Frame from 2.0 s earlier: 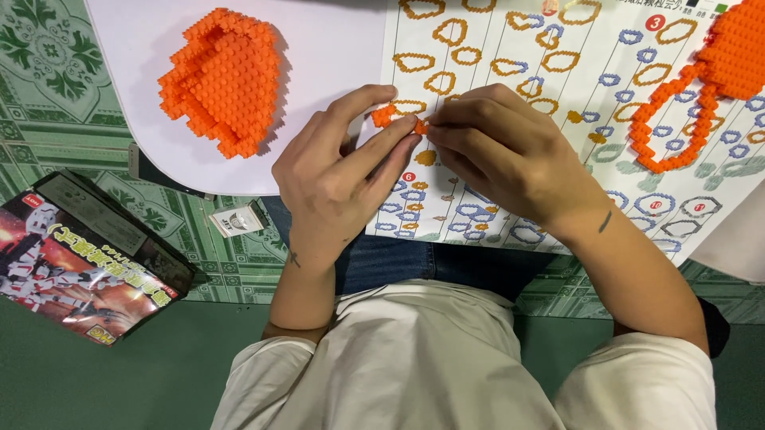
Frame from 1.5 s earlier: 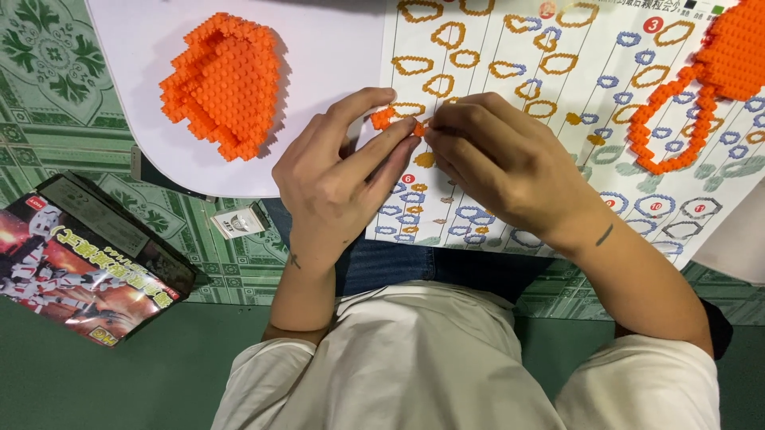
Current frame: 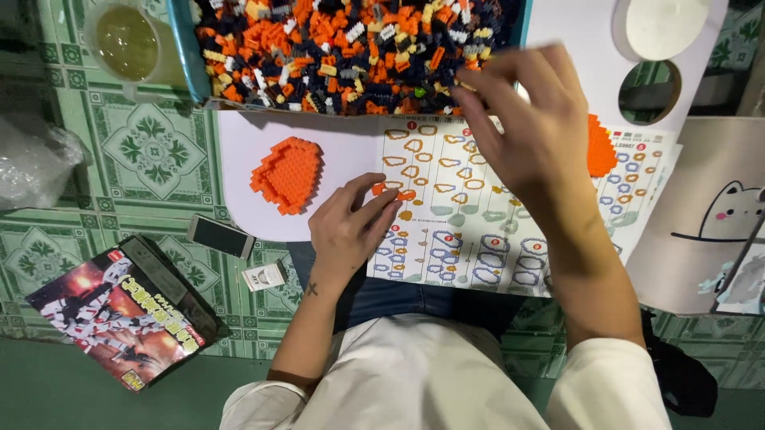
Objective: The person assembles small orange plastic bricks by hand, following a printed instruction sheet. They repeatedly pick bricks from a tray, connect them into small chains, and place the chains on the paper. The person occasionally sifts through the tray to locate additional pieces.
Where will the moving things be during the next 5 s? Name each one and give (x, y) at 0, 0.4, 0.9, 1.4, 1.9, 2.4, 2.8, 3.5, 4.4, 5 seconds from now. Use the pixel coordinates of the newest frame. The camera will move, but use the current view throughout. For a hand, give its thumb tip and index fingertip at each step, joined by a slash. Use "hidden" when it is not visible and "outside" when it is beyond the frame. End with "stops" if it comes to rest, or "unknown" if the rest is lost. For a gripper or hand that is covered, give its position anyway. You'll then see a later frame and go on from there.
tiny orange brick: hidden (436, 56) hidden hidden hidden hidden (436, 219) stops
left hand: (395, 198)/(392, 189) (392, 206)/(390, 186) (257, 102)/(254, 80) (269, 48)/(273, 27) (359, 52)/(354, 8) unknown
right hand: (461, 88)/(461, 77) (438, 62)/(439, 55) (456, 226)/(446, 215) (434, 224)/(433, 213) (436, 226)/(434, 219) (435, 226)/(432, 219) (434, 228)/(432, 219) (436, 227)/(432, 217) (435, 224)/(433, 216) (437, 221)/(435, 218)

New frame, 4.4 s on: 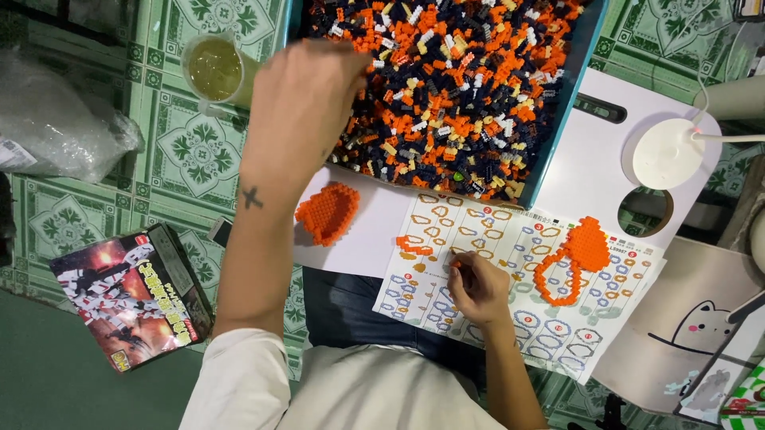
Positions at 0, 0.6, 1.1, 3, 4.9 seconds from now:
tiny orange brick: (457, 264) (458, 265) (461, 262) (462, 257) (471, 249)
left hand: (350, 74)/(357, 60) (368, 16)/(367, 17) (423, 7)/(414, 2) (478, 20)/outside unknown
right hand: (453, 270)/(453, 263) (456, 268)/(454, 265) (458, 269)/(456, 263) (460, 266)/(460, 259) (470, 249)/(467, 249)

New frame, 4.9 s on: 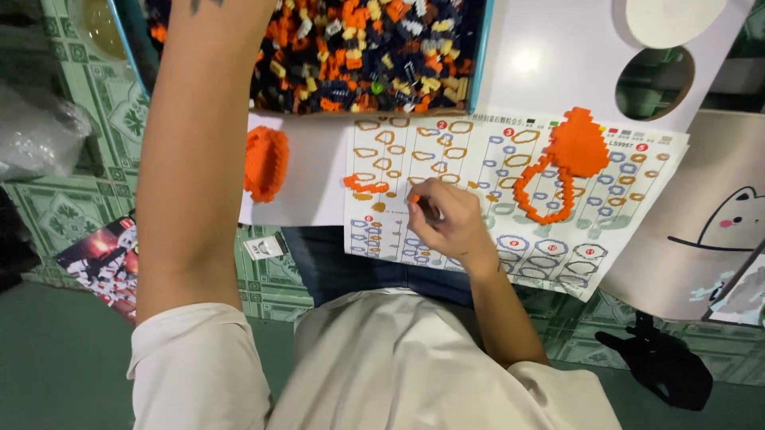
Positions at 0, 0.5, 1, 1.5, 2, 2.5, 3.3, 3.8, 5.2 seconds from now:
tiny orange brick: (414, 198) (415, 206) (420, 201) (414, 199) (425, 213) (428, 212) (410, 211) (396, 197) (417, 212)
right hand: (411, 200)/(410, 199) (411, 208)/(412, 205) (415, 209)/(414, 203) (410, 207)/(409, 195) (425, 222)/(420, 206) (428, 222)/(421, 203) (416, 197)/(408, 192) (402, 198)/(397, 190) (425, 214)/(417, 199)

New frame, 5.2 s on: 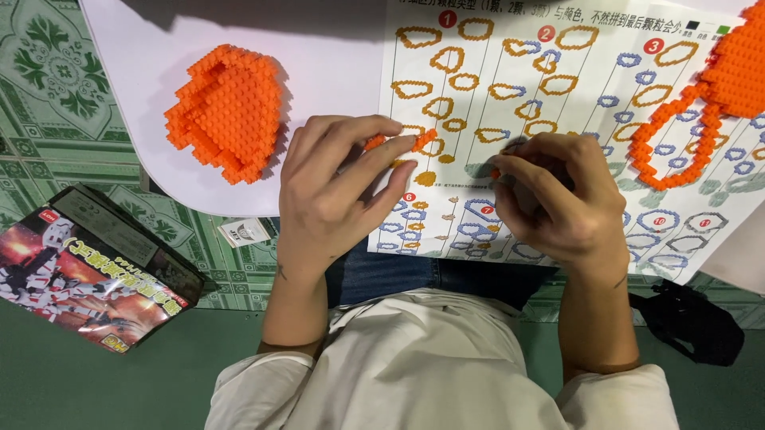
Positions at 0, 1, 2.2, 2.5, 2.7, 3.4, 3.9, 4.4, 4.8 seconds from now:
short orange brick chain: (404, 142) (412, 143) (412, 143) (412, 142) (415, 141) (450, 277) (465, 338) (465, 344) (428, 264)
tiny orange brick: (495, 173) hidden hidden hidden hidden (490, 273) (494, 326) (492, 331) hidden
left hand: (408, 158)/(408, 139) (399, 165)/(402, 159) (406, 161)/(404, 155) (415, 166)/(414, 146) (427, 163)/(427, 128) (464, 287)/(470, 258) (478, 343)/(485, 325) (475, 340)/(486, 324) (442, 272)/(451, 256)
right hand: (505, 175)/(501, 155) (501, 162)/(505, 154) (506, 157)/(509, 150) (506, 161)/(508, 152) (498, 175)/(503, 174) (491, 274)/(510, 277) (500, 326)/(515, 340) (497, 337)/(511, 346) (528, 255)/(526, 251)

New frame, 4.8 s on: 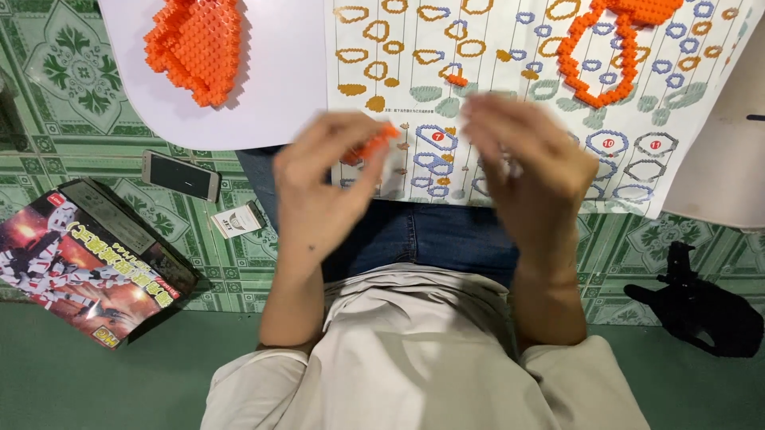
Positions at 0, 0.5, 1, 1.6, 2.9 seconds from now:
short orange brick chain: (372, 143) (329, 56) (343, 53) (333, 50) (336, 53)
tiny orange brick: (455, 80) (449, 74) (443, 68) hidden (372, 73)
left hand: (388, 156)/(391, 129) (351, 76)/(353, 39) (359, 73)/(359, 51) (362, 75)/(363, 58) (363, 75)/(360, 67)
right hand: (466, 132)/(462, 126) (444, 74)/(437, 61) (441, 67)/(437, 61) (412, 79)/(403, 64) (389, 65)/(382, 65)

